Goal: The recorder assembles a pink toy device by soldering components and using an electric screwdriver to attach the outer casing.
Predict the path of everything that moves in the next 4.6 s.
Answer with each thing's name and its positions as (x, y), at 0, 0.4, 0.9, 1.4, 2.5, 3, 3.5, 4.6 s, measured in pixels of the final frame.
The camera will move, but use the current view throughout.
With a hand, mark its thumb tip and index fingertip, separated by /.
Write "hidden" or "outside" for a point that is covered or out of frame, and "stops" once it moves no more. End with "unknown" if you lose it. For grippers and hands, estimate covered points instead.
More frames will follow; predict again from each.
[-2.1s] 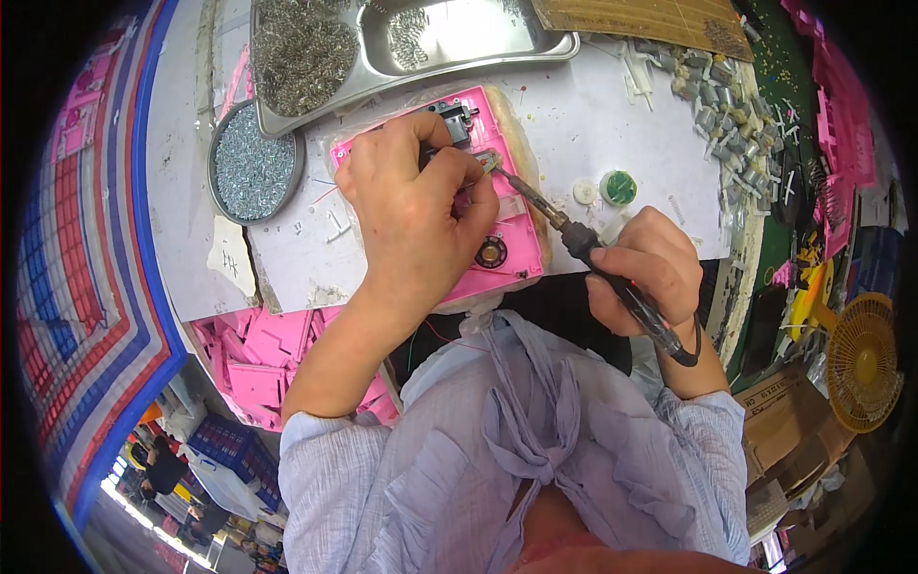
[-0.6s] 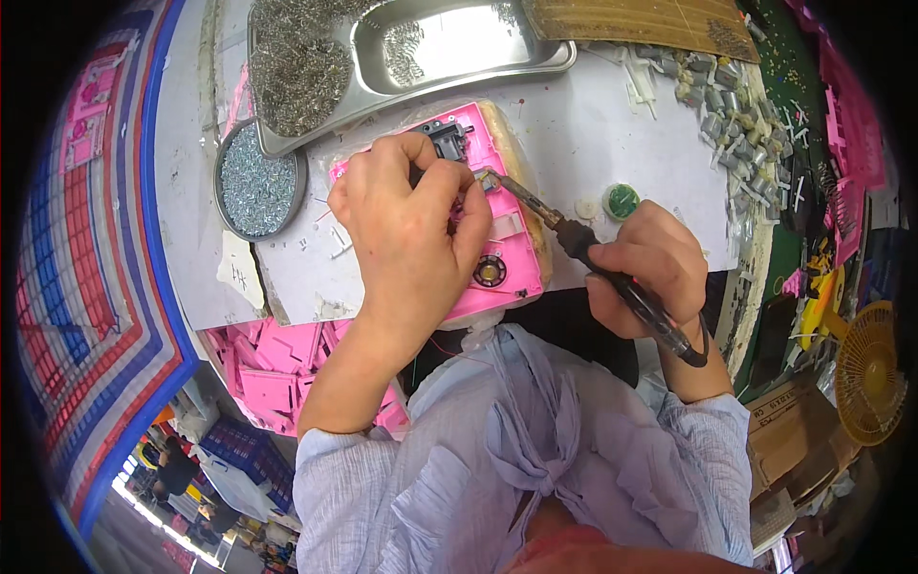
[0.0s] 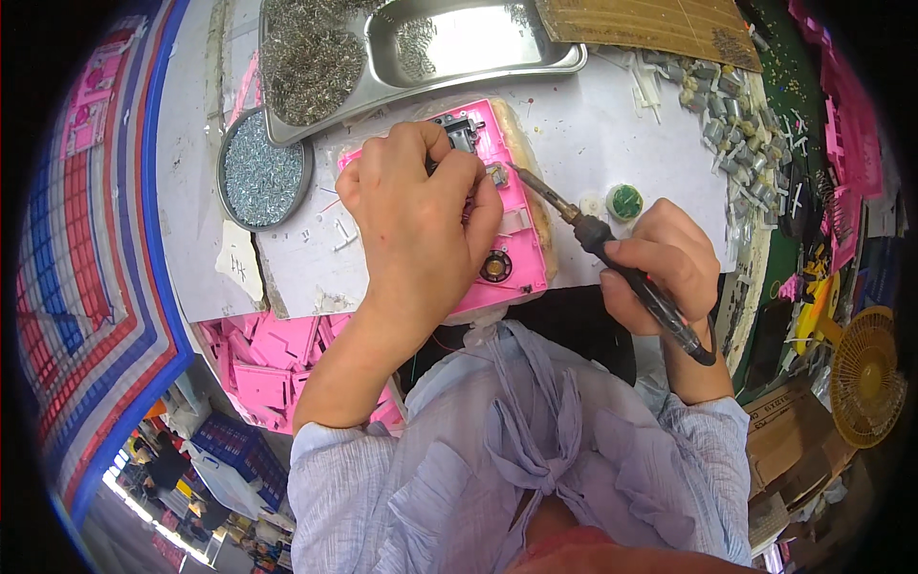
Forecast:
black soldering iron: (614, 255) (608, 254) (617, 254) (626, 251) (566, 165) (447, 119) (457, 118) (563, 256)
pink toy housing with electronics: (446, 210) (445, 208) (445, 208) (446, 209) (430, 226) stops
left hand: (482, 187)/(471, 181) (481, 183)/(471, 175) (483, 184)/(473, 176) (479, 184)/(472, 175) (426, 178)/(423, 172) (417, 180)/(426, 171) (424, 181)/(423, 176) (421, 183)/(407, 186)
right hand: (602, 261)/(614, 245) (598, 257)/(608, 242) (607, 259)/(618, 245) (618, 258)/(629, 241) (540, 215)/(539, 141) (430, 163)/(396, 88) (442, 161)/(411, 96) (540, 256)/(545, 239)

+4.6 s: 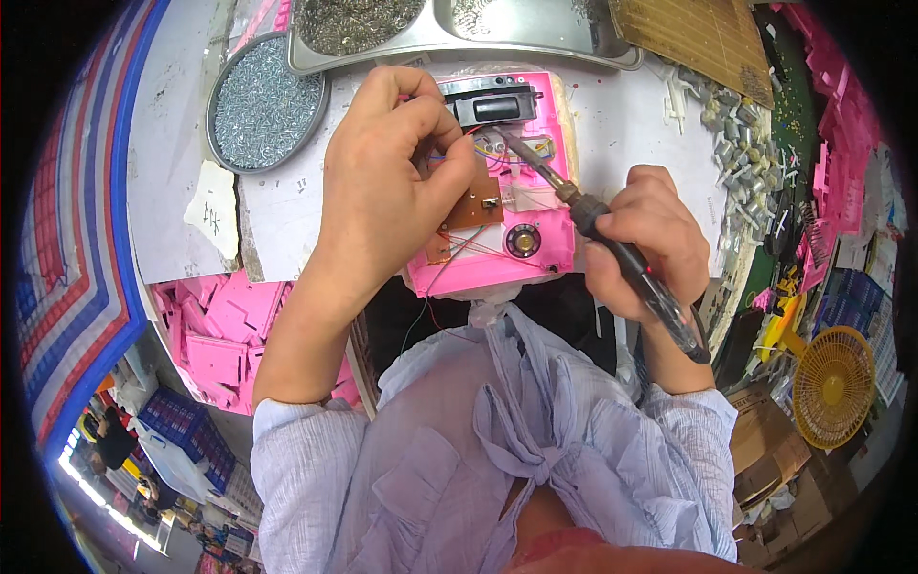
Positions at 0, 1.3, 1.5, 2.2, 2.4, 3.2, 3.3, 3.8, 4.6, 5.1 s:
black soldering iron: (610, 238) (597, 220) (595, 217) (598, 214) (615, 233) (679, 239) (685, 217) (579, 146) (643, 282) (636, 280)
left hand: (459, 142)/(443, 142) (463, 141)/(447, 141) (461, 139)/(448, 140) (468, 141)/(450, 141) (467, 138)/(449, 142) (484, 184)/(476, 160) (519, 205)/(526, 185) (508, 189)/(508, 173) (490, 233)/(499, 216) (493, 234)/(499, 216)
right hand: (579, 236)/(603, 219) (574, 216)/(586, 197) (572, 215)/(586, 194) (569, 215)/(588, 192) (585, 229)/(611, 207) (654, 244)/(691, 219) (656, 233)/(694, 196) (546, 175)/(559, 113) (613, 282)/(618, 260) (608, 281)/(611, 258)

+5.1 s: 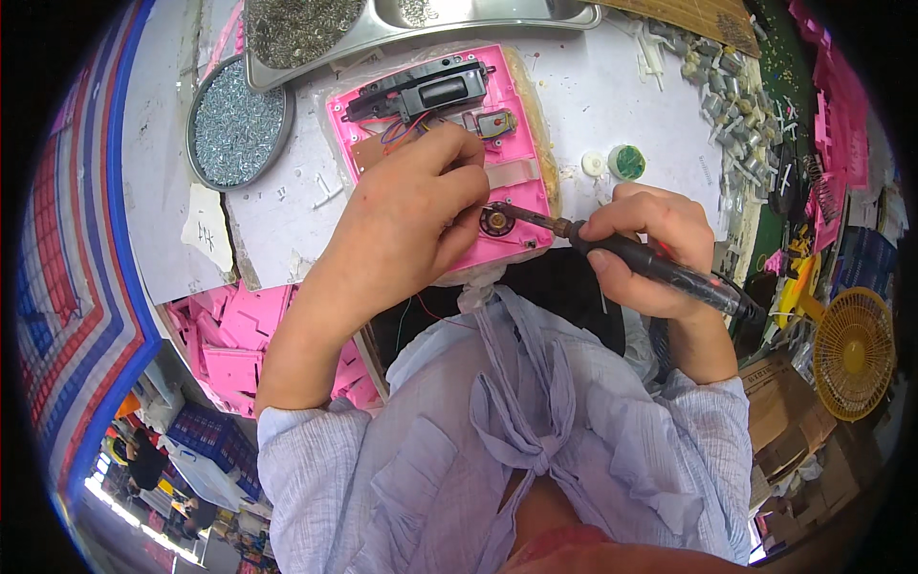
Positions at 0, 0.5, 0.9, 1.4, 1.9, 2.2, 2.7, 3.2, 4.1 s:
black soldering iron: (620, 248) (663, 241) (664, 245) (636, 261) (626, 259) (672, 267) (858, 315) (839, 242) (839, 242)
brown circuit board: (370, 154) (370, 154) (370, 154) (370, 154) (370, 154) (370, 154) (370, 154) (423, 166) hidden
left hand: (468, 216)/(470, 197) (468, 212)/(474, 193) (478, 203)/(489, 188) (481, 206)/(488, 191) (482, 206)/(489, 192) (479, 207)/(483, 194) (465, 203)/(469, 191) (413, 213)/(415, 190) (468, 163)/(475, 128)
right hand: (591, 252)/(589, 227) (644, 251)/(650, 217) (639, 253)/(648, 220) (607, 270)/(609, 242) (598, 266)/(601, 239) (647, 273)/(657, 239) (837, 299)/(840, 300) (824, 255)/(821, 237) (510, 121)/(536, 117)

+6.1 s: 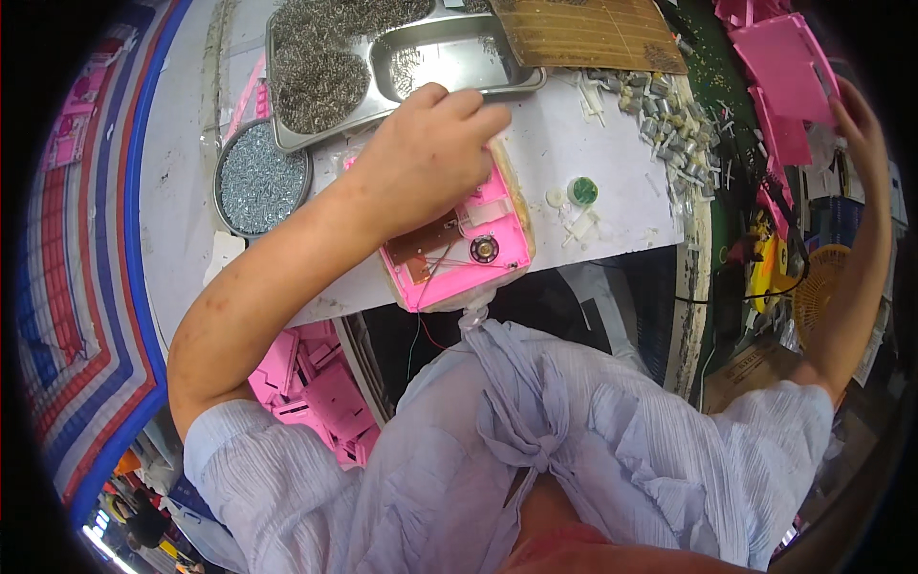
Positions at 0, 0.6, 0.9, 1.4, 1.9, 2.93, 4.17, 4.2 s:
pink plastic cover panel: hidden (590, 177) (407, 129) (445, 205) stops
left hand: (470, 167)/(467, 160) (433, 154)/(447, 111) (350, 165)/(356, 134) (404, 224)/(365, 168) (405, 249)/(368, 206) (309, 242)/(297, 205) (343, 172)/(340, 178) (349, 175)/(345, 181)

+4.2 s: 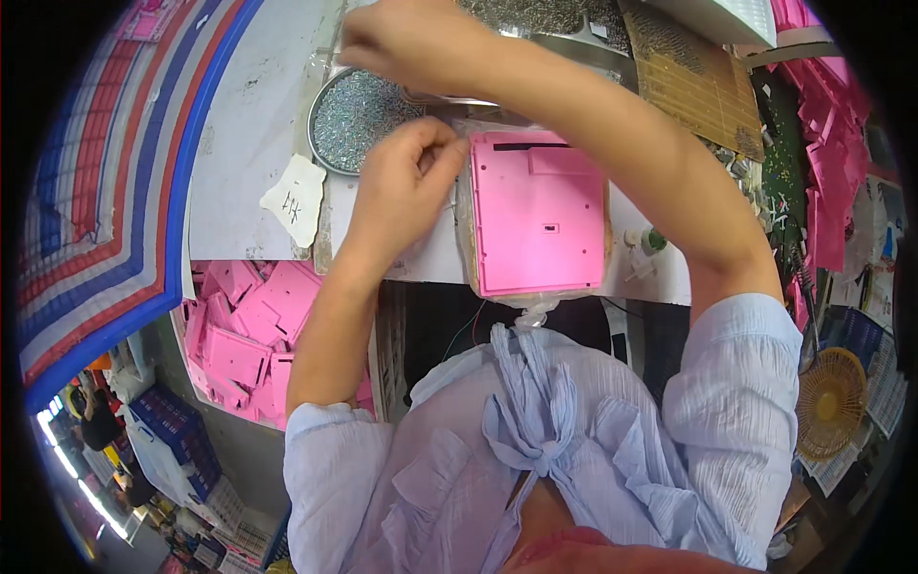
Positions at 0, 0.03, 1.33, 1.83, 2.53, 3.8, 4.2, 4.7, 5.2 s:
gray electric screwdriver: hidden hidden hidden hidden hidden hidden (805, 222) (754, 287) (771, 267)
left hand: (457, 143)/(447, 147) (462, 148)/(451, 152) (576, 212)/(581, 200) (489, 153)/(488, 130) (460, 161)/(457, 151) (372, 135)/(363, 138) (534, 229)/(533, 223) (551, 266)/(546, 259) (368, 99)/(360, 96)
right hand: (350, 58)/(358, 51) (370, 55)/(380, 50) (653, 186)/(641, 177) (601, 143)/(603, 137) (580, 135)/(584, 125) outside (778, 241)/(753, 161) (725, 309)/(694, 225) (744, 273)/(724, 213)

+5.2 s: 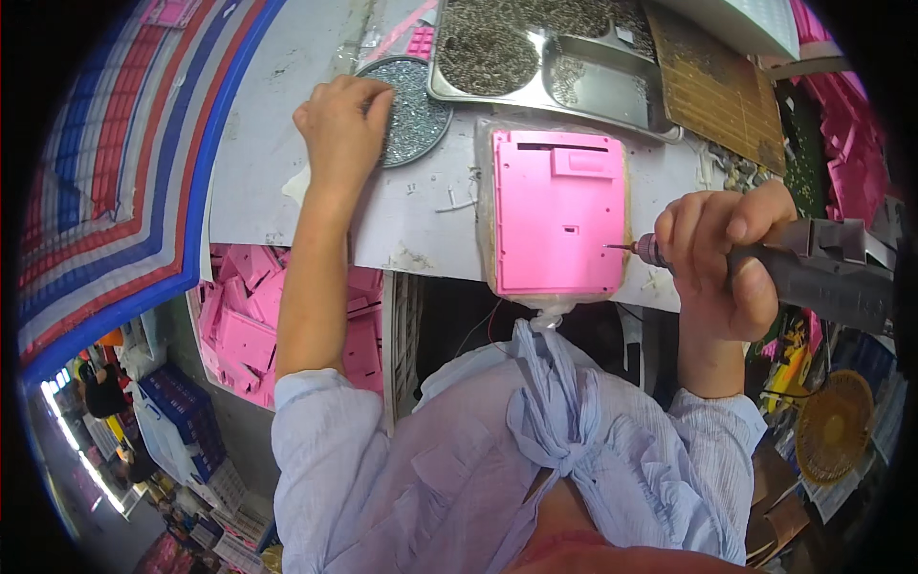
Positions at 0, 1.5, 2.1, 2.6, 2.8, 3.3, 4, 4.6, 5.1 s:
gray electric screwdriver: (782, 273) (736, 331) (740, 251) (731, 128) (724, 113) (738, 252) (628, 53) (592, 95) (607, 171)
left hand: (391, 95)/(383, 92) (560, 259)/(550, 249) (558, 262)/(554, 260) (563, 269)/(550, 264) (564, 267)/(552, 264) (557, 261)/(552, 249) (523, 240)/(505, 246) (530, 254)/(511, 256) (514, 237)/(506, 225)
right hand: (754, 276)/(736, 217) (636, 318)/(662, 307) (658, 251)/(677, 245) (651, 109)/(669, 128) (635, 114)/(651, 117) (715, 333)/(689, 261) (546, 66)/(529, 57) (481, 126)/(515, 118) (592, 210)/(552, 156)

